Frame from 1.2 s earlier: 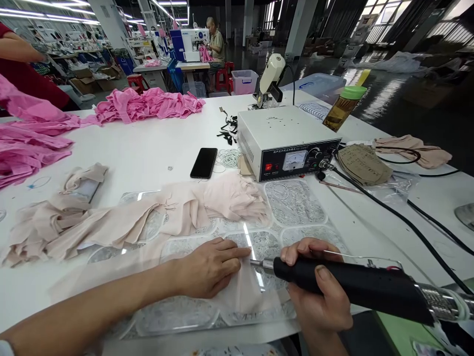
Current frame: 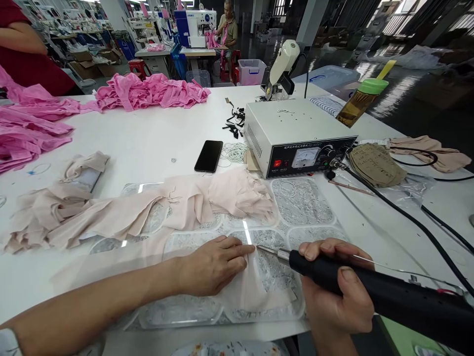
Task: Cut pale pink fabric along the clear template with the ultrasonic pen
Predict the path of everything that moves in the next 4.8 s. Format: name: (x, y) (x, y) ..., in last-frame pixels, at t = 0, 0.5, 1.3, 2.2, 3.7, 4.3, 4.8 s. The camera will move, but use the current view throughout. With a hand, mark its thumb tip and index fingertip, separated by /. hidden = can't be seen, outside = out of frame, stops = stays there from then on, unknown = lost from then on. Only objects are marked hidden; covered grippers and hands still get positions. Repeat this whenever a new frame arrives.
black ultrasonic pen: (378, 292) (375, 290) (376, 290) (372, 284) (401, 300) stops
left hand: (240, 269)/(236, 274) (239, 269)/(235, 274) (239, 269)/(236, 274) (238, 270)/(237, 271) (241, 265)/(260, 257) (241, 266)/(260, 261) (239, 265)/(264, 258)
right hand: (338, 266)/(338, 252) (340, 269)/(338, 255) (339, 267)/(337, 253) (335, 261)/(334, 253) (359, 280)/(348, 266) stops

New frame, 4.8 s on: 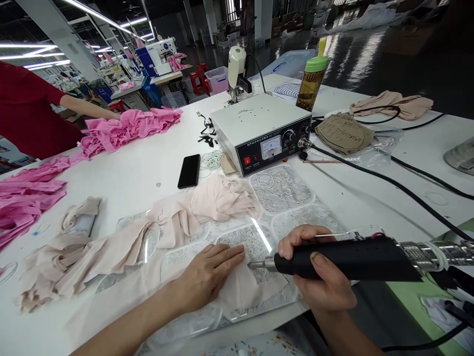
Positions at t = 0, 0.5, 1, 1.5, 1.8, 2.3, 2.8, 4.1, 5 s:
black ultrasonic pen: (348, 260) (351, 262) (351, 263) (351, 262) (348, 263) (347, 259) (345, 254) (340, 255) (335, 247)
left hand: (229, 268)/(250, 254) (231, 269)/(247, 261) (230, 268)/(248, 258) (231, 272)/(248, 263) stops
right hand: (314, 252)/(306, 242) (317, 255)/(307, 243) (319, 255)/(308, 242) (320, 257)/(308, 243) (319, 256)/(308, 243) (316, 249)/(310, 236) (310, 243)/(306, 230) (306, 243)/(303, 230) (298, 234)/(297, 225)

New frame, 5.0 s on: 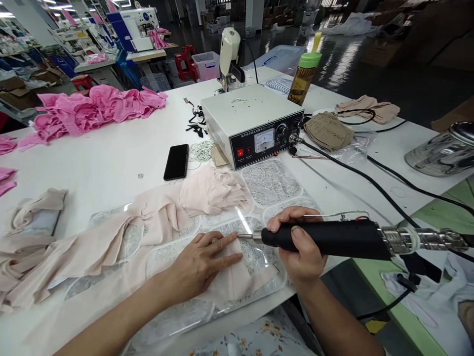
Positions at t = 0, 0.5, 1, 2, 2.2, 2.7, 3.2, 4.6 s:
black ultrasonic pen: (330, 237) (329, 238) (333, 242) (335, 242) (341, 245) (341, 245) (335, 246) (343, 261)
pale pink fabric piece: (157, 263) (157, 263) (155, 266) (157, 267) (157, 268) (157, 269) (157, 269) (142, 289)
left hand: (213, 262)/(241, 257) (214, 261)/(242, 257) (217, 265)/(242, 258) (218, 265)/(243, 258) (216, 264)/(243, 258) (214, 265)/(245, 259) (213, 265)/(245, 259) (216, 277)/(231, 257)
right hand: (294, 226)/(293, 218) (293, 227)/(293, 218) (303, 234)/(297, 224) (303, 236)/(297, 228) (309, 240)/(302, 231) (310, 240)/(304, 232) (304, 242)/(298, 235) (311, 255)/(302, 241)

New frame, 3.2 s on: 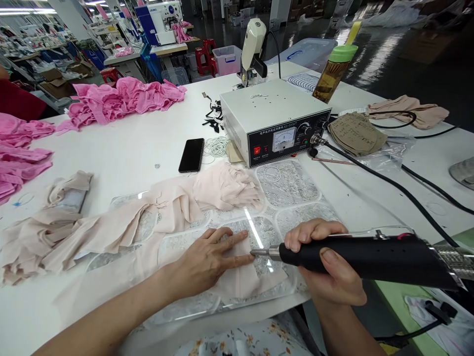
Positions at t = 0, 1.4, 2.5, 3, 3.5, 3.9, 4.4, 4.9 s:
black ultrasonic pen: (361, 258) (369, 275) (354, 278) (360, 275) (364, 278) stops
pale pink fabric piece: (168, 255) (154, 272) (158, 267) (159, 262) stops
left hand: (221, 258)/(253, 257) (224, 271)/(240, 253) (234, 274)/(244, 246) (234, 282)/(243, 246) (235, 283)/(245, 251) (236, 284)/(243, 240) (238, 285)/(245, 247) (238, 282)/(244, 241)
right hand: (325, 249)/(317, 241) (330, 264)/(321, 248) (323, 269)/(311, 252) (328, 267)/(316, 250) (330, 271)/(319, 255) (330, 273)/(315, 257) stops

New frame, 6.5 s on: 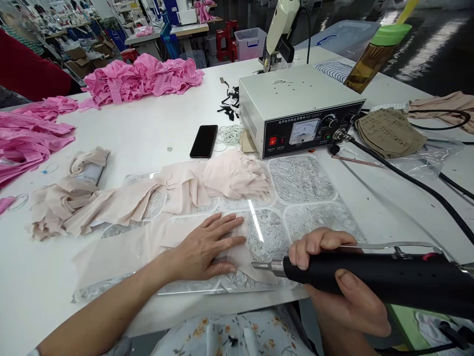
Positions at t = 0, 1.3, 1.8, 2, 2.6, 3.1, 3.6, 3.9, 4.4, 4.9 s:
black ultrasonic pen: (378, 280) (362, 265) (361, 265) (406, 286) (424, 328) (418, 327) (406, 326) (408, 327) (403, 325) (411, 327)
pale pink fabric piece: (166, 238) (163, 238) (164, 237) (165, 236) (174, 243) stops
right hand: (344, 270)/(332, 252) (325, 250)/(321, 235) (320, 246)/(319, 240) (372, 271)/(357, 252) (412, 319)/(386, 295) (410, 325)/(390, 307) (410, 330)/(385, 307) (411, 330)/(385, 313) (413, 335)/(385, 311) (420, 336)/(389, 309)

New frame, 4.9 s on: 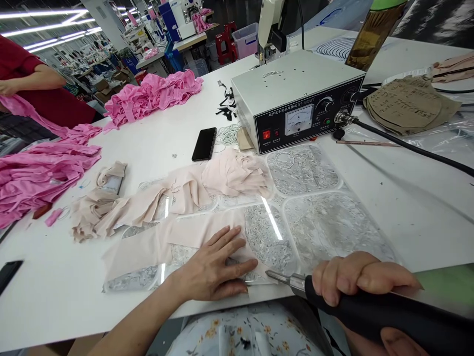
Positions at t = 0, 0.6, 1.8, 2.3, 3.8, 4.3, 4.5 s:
black ultrasonic pen: (393, 315) (392, 317) (388, 317) (390, 322) (392, 328) stops
right hand: (399, 324)/(374, 298) (396, 321)/(372, 301) (403, 335)/(372, 303) (396, 330)/(371, 300) (400, 338)/(373, 307) (402, 342)/(376, 311) (402, 345)/(375, 313)

